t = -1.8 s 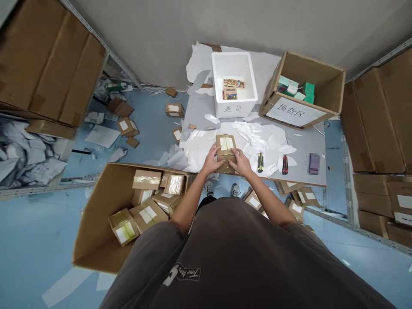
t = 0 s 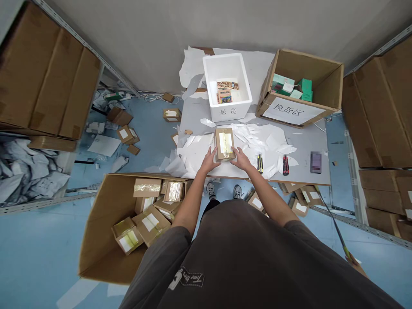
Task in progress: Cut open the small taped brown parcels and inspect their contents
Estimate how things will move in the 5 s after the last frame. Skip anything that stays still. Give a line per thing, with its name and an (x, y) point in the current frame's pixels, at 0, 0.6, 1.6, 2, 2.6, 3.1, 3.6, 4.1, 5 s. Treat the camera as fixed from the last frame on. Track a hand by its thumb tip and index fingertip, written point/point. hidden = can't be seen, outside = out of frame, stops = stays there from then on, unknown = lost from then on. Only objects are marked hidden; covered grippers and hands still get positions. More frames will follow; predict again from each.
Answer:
small taped brown parcel: (225, 144) (225, 154) (228, 155) (230, 151) (231, 151) (231, 151) (229, 152) (231, 150) (233, 148)
yellow-green and black utility knife: (260, 163) (260, 163) (260, 163) (260, 163) (260, 163) (268, 155) (232, 143) (233, 148) (258, 169)
left hand: (222, 164)/(217, 147) (219, 150)/(213, 141) (220, 149)/(215, 138) (227, 164)/(223, 145) unknown
right hand: (231, 162)/(231, 148) (230, 148)/(228, 137) (233, 145)/(233, 133) (240, 154)/(242, 141) (257, 164)/(261, 161) (262, 155)/(266, 154) (231, 144)/(232, 139) (231, 153)/(231, 145) (254, 168)/(253, 163)

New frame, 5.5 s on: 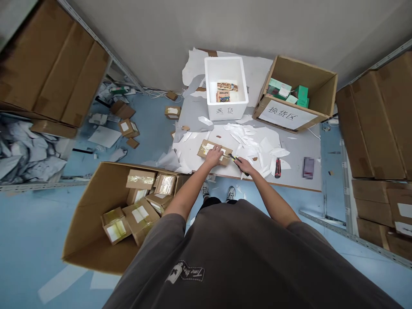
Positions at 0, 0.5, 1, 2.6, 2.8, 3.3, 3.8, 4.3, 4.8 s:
yellow-green and black utility knife: (239, 164) (235, 168) (241, 168) hidden (227, 144) (233, 157) (230, 153) (229, 160) (233, 170)
left hand: (219, 164)/(223, 155) (218, 165)/(219, 148) (220, 157)/(219, 147) (215, 155)/(210, 149) (210, 160)/(208, 151) (214, 166)/(220, 160) (214, 166)/(218, 158) (214, 166)/(218, 153) (214, 166)/(219, 154)
right hand: (235, 160)/(236, 164) (227, 165)/(233, 170) (238, 162)/(238, 168) unknown

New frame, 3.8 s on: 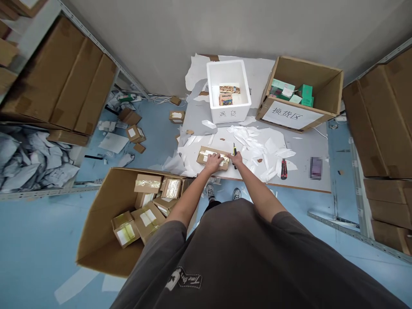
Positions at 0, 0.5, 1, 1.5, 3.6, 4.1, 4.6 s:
small taped brown parcel: (214, 158) (214, 157) (213, 157) (213, 156) (219, 159) (223, 159) (213, 155)
yellow-green and black utility knife: (235, 155) (235, 163) (238, 172) (240, 166) (239, 157) (237, 167) (230, 161)
left hand: (220, 168)/(223, 161) (219, 168)/(223, 156) (219, 169)/(224, 157) (222, 158)/(223, 151) (221, 172)/(213, 158) (216, 165)/(216, 162) (208, 161)/(202, 155)
right hand: (227, 153)/(233, 154) (232, 163)/(235, 166) (230, 168)/(235, 172) (236, 166)/(236, 166) (232, 154)/(238, 157) (228, 164)/(233, 165) (226, 156)/(226, 156)

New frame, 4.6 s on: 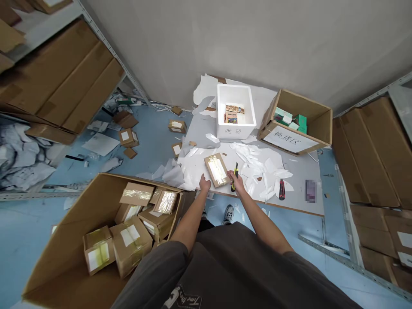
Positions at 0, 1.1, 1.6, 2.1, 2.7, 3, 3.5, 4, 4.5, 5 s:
yellow-green and black utility knife: (234, 177) (218, 160) (219, 164) (231, 186) (250, 185) (247, 182) (243, 176) (242, 177) (245, 184) (246, 180)
left hand: (209, 175)/(204, 168) (220, 181)/(214, 160) (219, 180)/(213, 160) (219, 180)/(212, 161) (226, 177)/(226, 167) (226, 178)/(231, 168) (227, 181)/(228, 170) (227, 182)/(229, 173) (227, 183)/(231, 171) (228, 172)/(228, 163)
right hand: (231, 172)/(229, 172) (217, 162)/(219, 162) (218, 172)/(220, 167) (229, 190)/(230, 187) (247, 182)/(247, 185) (243, 176)/(244, 180) (239, 175)/(241, 180) (238, 177)/(239, 181) (237, 181)/(242, 185) (244, 177)/(242, 181)

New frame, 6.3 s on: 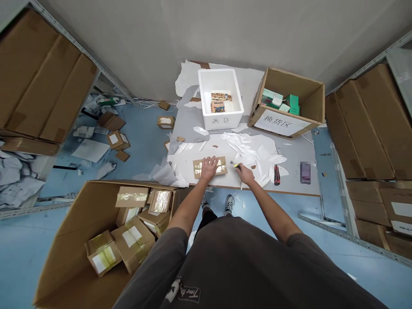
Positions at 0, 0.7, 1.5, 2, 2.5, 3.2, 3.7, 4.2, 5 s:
small taped brown parcel: (210, 167) (210, 167) (209, 167) (219, 170) (214, 164) (208, 166) stops
yellow-green and black utility knife: (238, 167) (232, 168) (232, 167) (229, 156) (233, 165) (234, 169) (232, 166) (239, 175) (241, 176)
left hand: (218, 166)/(219, 160) (218, 165)/(219, 160) (217, 163)/(215, 157) (217, 172)/(209, 158) (214, 181)/(220, 173) (216, 176)/(217, 164) (216, 179)/(217, 160) (216, 178)/(217, 159) (218, 168)/(218, 158)
right hand: (240, 167)/(241, 166) (228, 170)/(230, 168) (223, 166)/(229, 165) (223, 155)/(229, 154) (223, 169)/(232, 163) (230, 167)/(232, 171) (228, 167)/(230, 169) (227, 170)/(233, 174) (235, 168)/(238, 176)

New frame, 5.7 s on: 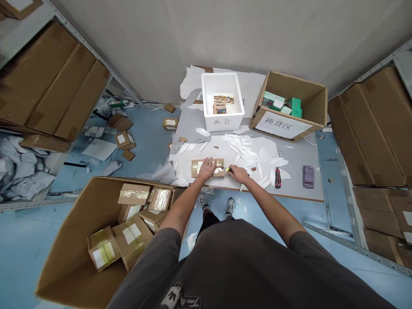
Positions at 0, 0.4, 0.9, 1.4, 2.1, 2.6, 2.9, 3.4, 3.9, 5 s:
yellow-green and black utility knife: (231, 171) (232, 171) (239, 167) (234, 172) (243, 171) stops
left hand: (216, 169)/(216, 161) (216, 170)/(217, 162) (216, 167)/(216, 163) (216, 167)/(217, 163) (217, 167)/(216, 163) (216, 164)/(214, 162) (207, 161)/(203, 162) (202, 159)/(200, 157) (205, 178)/(208, 173) (216, 192)/(219, 189)
right hand: (228, 172)/(229, 171) (227, 172)/(229, 171) (238, 169)/(239, 171) (230, 174)/(232, 172) (249, 164)/(246, 167) (217, 171)/(221, 169) (212, 164)/(219, 159) (214, 166)/(216, 161) (210, 168)/(218, 156) (222, 170)/(221, 167)

